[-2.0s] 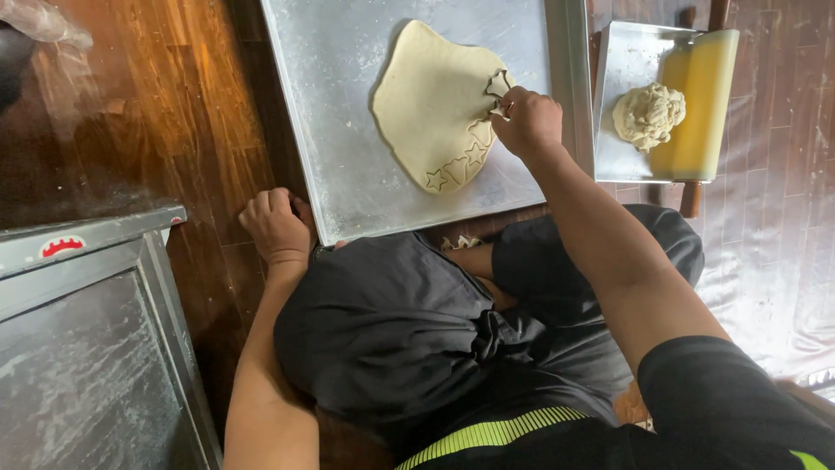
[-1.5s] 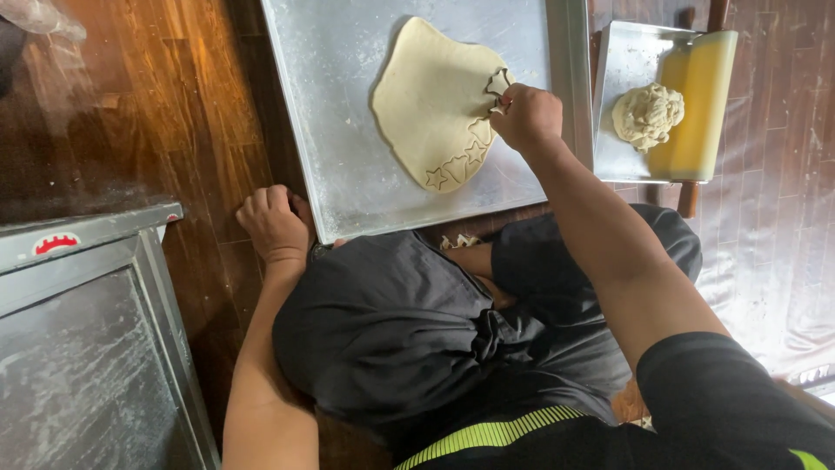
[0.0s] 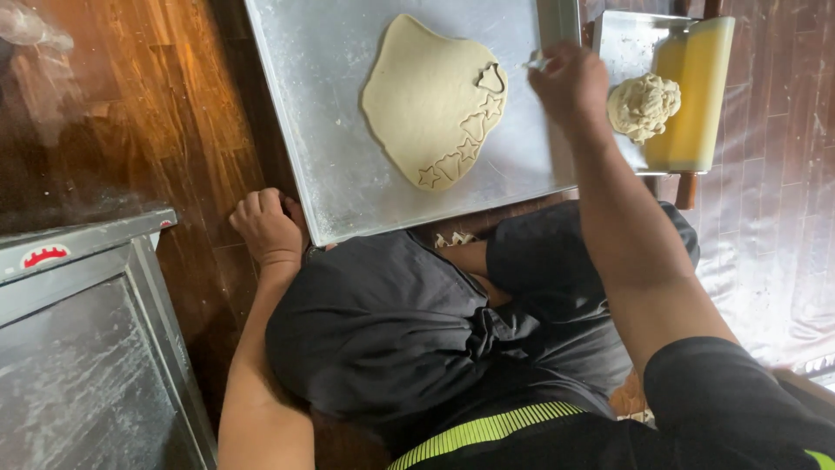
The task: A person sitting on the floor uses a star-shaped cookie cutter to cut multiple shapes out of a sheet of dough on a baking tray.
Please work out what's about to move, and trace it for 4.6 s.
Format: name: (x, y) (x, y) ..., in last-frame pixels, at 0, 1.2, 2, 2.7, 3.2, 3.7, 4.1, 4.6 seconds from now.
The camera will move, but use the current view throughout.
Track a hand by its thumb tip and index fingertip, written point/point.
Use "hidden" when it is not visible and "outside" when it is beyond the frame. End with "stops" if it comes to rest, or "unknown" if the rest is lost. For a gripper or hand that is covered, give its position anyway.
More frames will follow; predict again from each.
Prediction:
star-shaped metal cookie cutter: (535, 61) (471, 54) (478, 56) (476, 57) (474, 58) (474, 58) (474, 58) hidden
right hand: (536, 78)/(544, 59) (494, 38)/(490, 17) (484, 61)/(490, 27) (482, 72)/(483, 39) (501, 14)/outside (477, 7)/(489, 7) (476, 70)/(482, 43) outside

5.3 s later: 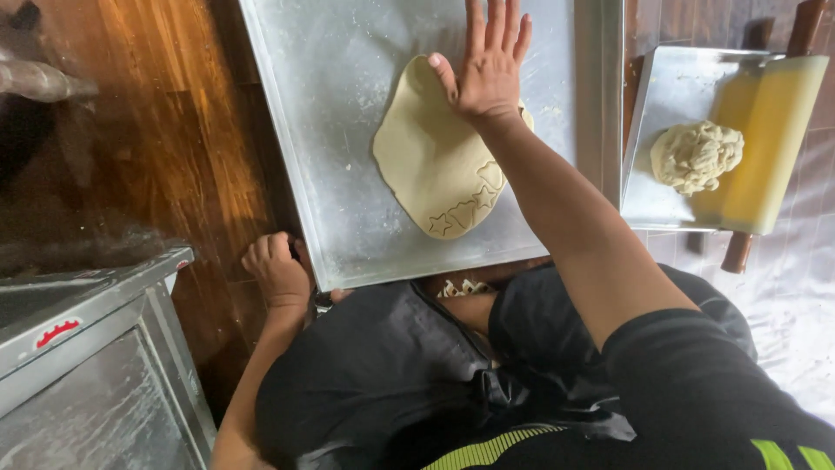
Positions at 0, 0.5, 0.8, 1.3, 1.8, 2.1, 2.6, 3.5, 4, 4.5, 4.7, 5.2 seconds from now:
right hand: (428, 53)/outside (479, 20)/outside (433, 77)/(474, 18) (429, 83)/(474, 15) (469, 158)/(494, 104) (447, 156)/(493, 101) (448, 156)/(490, 97) (508, 114)/(531, 70) (522, 143)/(522, 143) stops

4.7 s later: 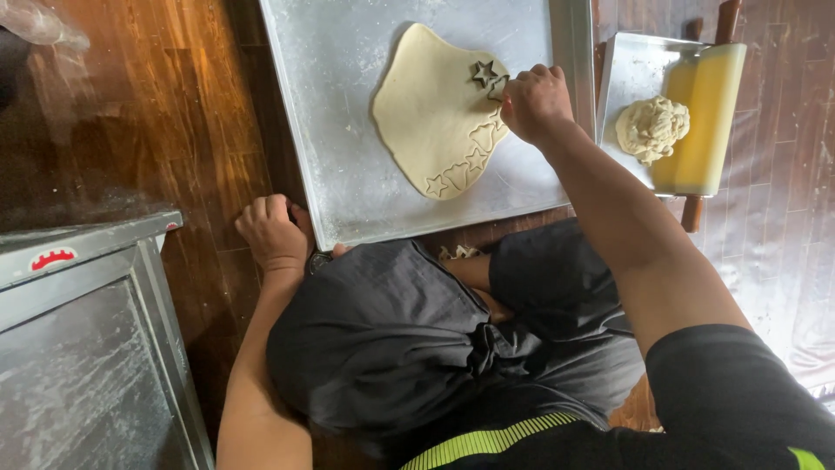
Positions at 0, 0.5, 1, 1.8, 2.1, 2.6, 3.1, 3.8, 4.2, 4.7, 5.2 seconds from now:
right hand: (513, 101)/(514, 101) (514, 99)/(513, 100) (515, 97)/(514, 98) (503, 29)/(516, 13) (466, 27)/outside (512, 52)/(512, 57) (525, 43)/(537, 32) (495, 17)/outside (506, 94)/(504, 94) (509, 98)/(510, 102) (505, 101)/(510, 99)

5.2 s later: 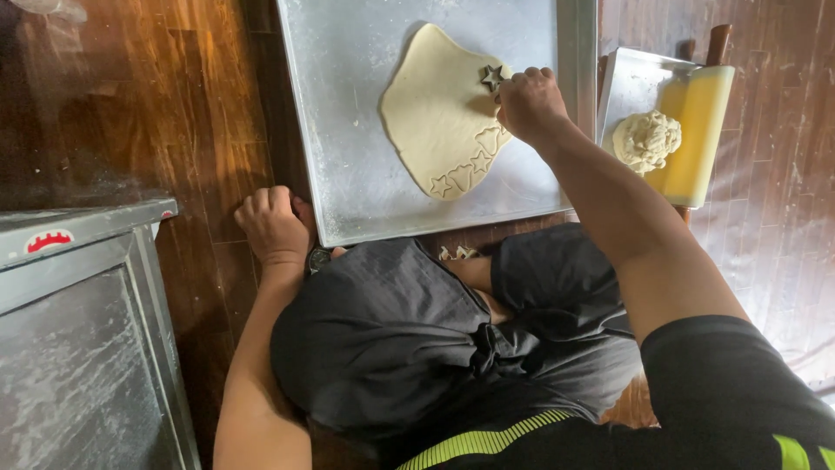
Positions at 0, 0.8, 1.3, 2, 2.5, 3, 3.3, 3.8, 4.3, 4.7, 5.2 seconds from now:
bell-shaped metal cookie cutter: (502, 95) (504, 96) (516, 142) (519, 141) (523, 190) (523, 181) (499, 149) (462, 100) (463, 98) stops
left hand: (293, 200)/(289, 200) (289, 199)/(285, 196) (292, 198)/(281, 194) (430, 161)/(417, 148) (511, 29)/(520, 10) (529, 27)/outside (500, 60)/(502, 46) (471, 123)/(453, 93) (475, 111)/(458, 87) (476, 105)/(463, 81) (479, 107)/(463, 80)
right hand: (510, 107)/(515, 105) (518, 95)/(527, 95) (536, 151)/(541, 147) (514, 156)/(530, 130) (535, 202)/(530, 177) (541, 190)/(535, 167) (506, 158)/(505, 132) (565, 135)/(569, 107) (586, 124)/(587, 94) (581, 123)/(583, 92) (578, 124)/(581, 92)

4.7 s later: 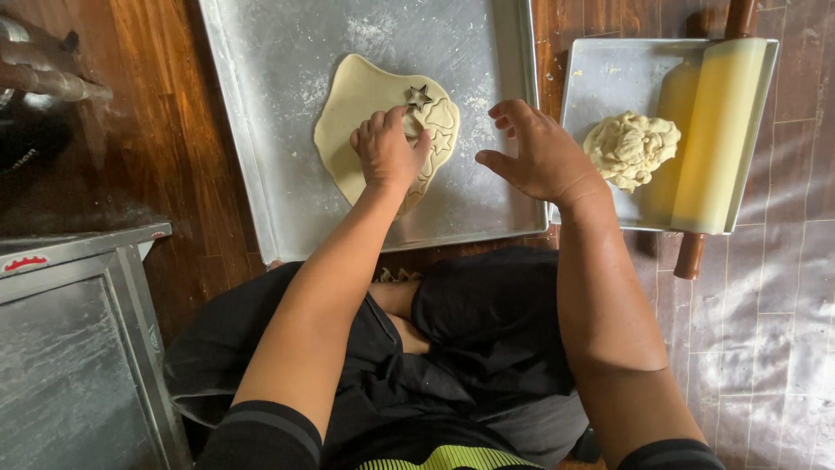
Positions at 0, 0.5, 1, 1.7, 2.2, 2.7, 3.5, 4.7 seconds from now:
large metal baking tray: (376, 101) (376, 101) (376, 101) (376, 101) (385, 105) (387, 111) (379, 107) (354, 124)
left hand: (426, 135)/(404, 115) (429, 137)/(405, 113) (430, 68)/(415, 42) (471, 94)/(454, 43) (308, 161)/(281, 134) (264, 175)/(248, 151) (287, 190)/(266, 173) (299, 192)/(274, 175)
right hand: (486, 156)/(496, 117) (483, 157)/(495, 117) (490, 153)/(508, 108) (494, 152)/(509, 104) (533, 132)/(546, 105) (538, 158)/(565, 128) (357, 121)/(380, 56) (423, 148)/(430, 127)

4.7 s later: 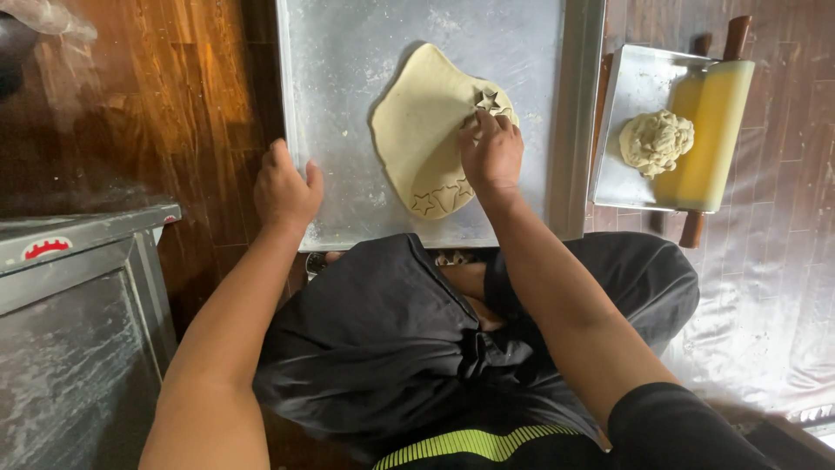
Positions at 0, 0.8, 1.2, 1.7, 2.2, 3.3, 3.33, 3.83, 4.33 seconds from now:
left hand: (312, 168)/(283, 145) (313, 167)/(285, 147) (314, 167)/(286, 147) (316, 169)/(287, 148) (309, 164)/(281, 147) (276, 167)/(271, 158) stops
right hand: (466, 132)/(477, 113) (462, 137)/(476, 113) (460, 136)/(473, 118) (466, 133)/(472, 120) (515, 118)/(514, 113) (497, 110)/(487, 99) (498, 111)/(488, 98) (497, 109)/(488, 94) (506, 113)/(486, 99)

